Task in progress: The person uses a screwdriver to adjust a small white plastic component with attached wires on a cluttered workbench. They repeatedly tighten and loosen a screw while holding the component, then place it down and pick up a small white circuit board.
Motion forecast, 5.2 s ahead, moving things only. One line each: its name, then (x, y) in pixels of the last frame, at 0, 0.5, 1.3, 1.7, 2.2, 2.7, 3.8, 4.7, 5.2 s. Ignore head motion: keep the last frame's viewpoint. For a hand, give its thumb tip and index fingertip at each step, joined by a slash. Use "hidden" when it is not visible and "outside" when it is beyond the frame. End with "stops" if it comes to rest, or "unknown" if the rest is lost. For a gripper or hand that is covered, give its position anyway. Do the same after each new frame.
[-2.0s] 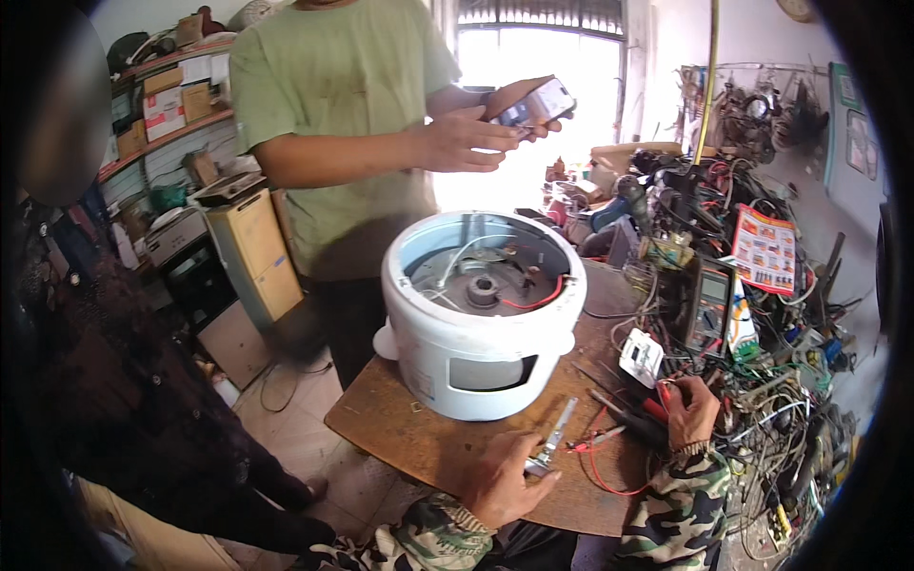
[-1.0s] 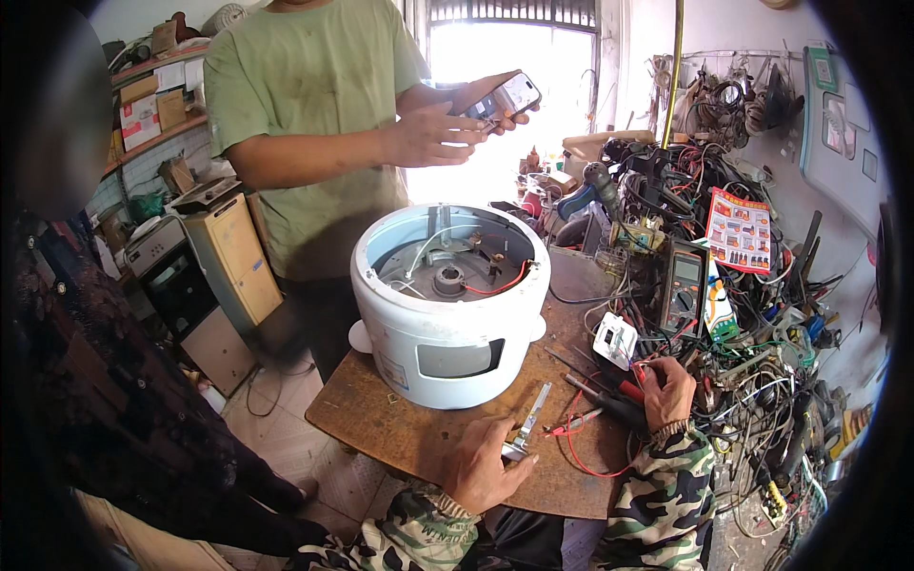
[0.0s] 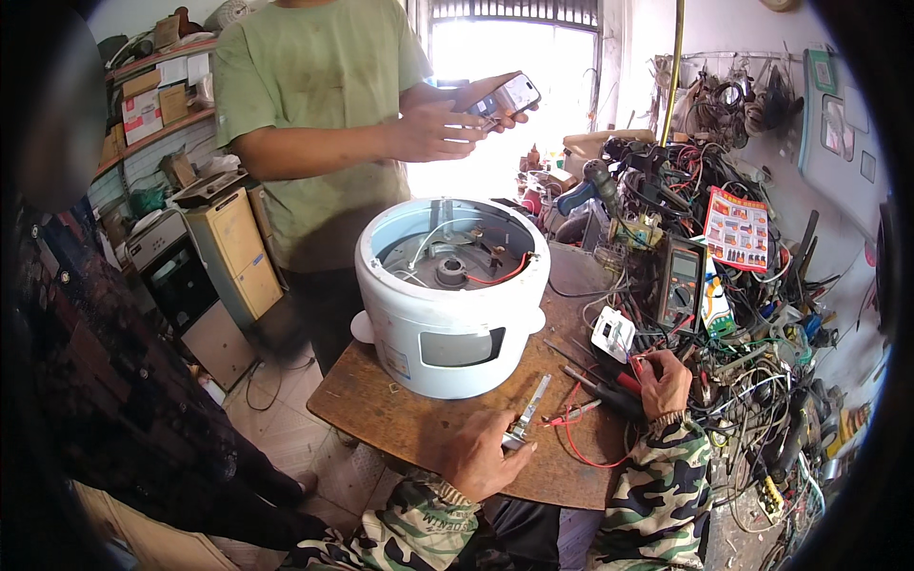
left hand: (531, 444)/(515, 416) (532, 439)/(514, 416) (531, 447)/(517, 418) (515, 444)/(502, 416) (511, 446)/(501, 414) (505, 450)/(494, 417) (500, 434)/(496, 408) (505, 435)/(501, 410) (509, 437)/(503, 410)
right hand: (647, 362)/(648, 358) (646, 360)/(648, 355) (694, 297)/(693, 303) (710, 269)/(707, 272) (667, 324)/(673, 322) (651, 331)/(653, 331) (757, 342)/(762, 337) (807, 411)/(809, 408) (690, 396)/(697, 395)

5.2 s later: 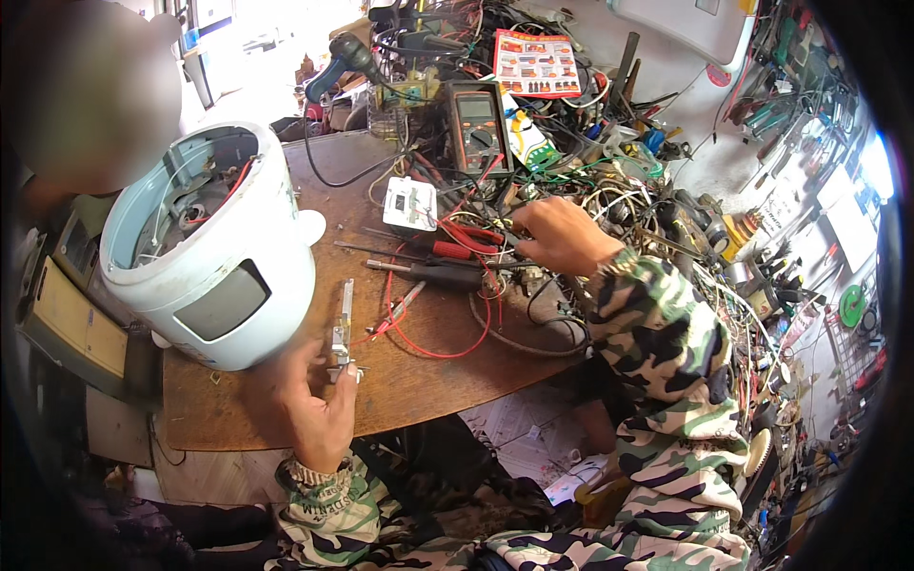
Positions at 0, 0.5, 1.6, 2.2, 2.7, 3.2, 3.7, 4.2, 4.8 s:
white plastic panel with circuit board and wires: (410, 204) (410, 204) (406, 173) (376, 244) (367, 272) (363, 278) (398, 192) (383, 236) (387, 272)
metal switch lever assembly with red wire: (341, 335) (341, 335) (341, 335) (342, 336) (329, 344) (321, 350) (295, 322) (330, 204) (384, 203)
left hand: (345, 372)/(323, 346) (343, 379)/(316, 354) (366, 373)/(328, 345) (354, 371)/(327, 362) (340, 364)/(320, 362) (328, 361)/(315, 372) (290, 353)/(292, 343) (306, 214)/(318, 207) (362, 232)/(370, 218)
right hand: (526, 240)/(535, 236) (527, 201)/(525, 196) (432, 192)/(437, 183) (390, 278)/(391, 271) (395, 274)/(392, 254) (373, 245)/(377, 235) (430, 186)/(426, 180) (409, 220)/(400, 219) (397, 241)/(378, 237)

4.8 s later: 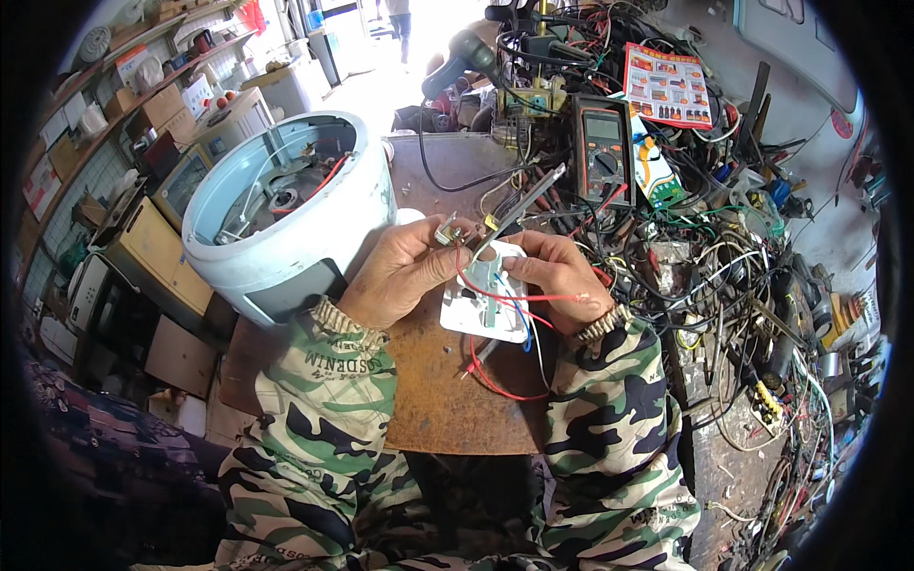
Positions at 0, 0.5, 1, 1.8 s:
white plastic panel with circuit board and wires: (486, 293) (480, 292) (473, 286) (483, 268)
metal switch lever assembly with red wire: (493, 224) (496, 241) (477, 244) (479, 245)
left hand: (464, 250)/(477, 235) (467, 263)/(481, 244) (463, 274)/(472, 231) (459, 248)/(466, 242)
right hand: (504, 263)/(485, 253) (503, 260)/(486, 249) (502, 258)/(490, 248) (491, 248)/(500, 239)

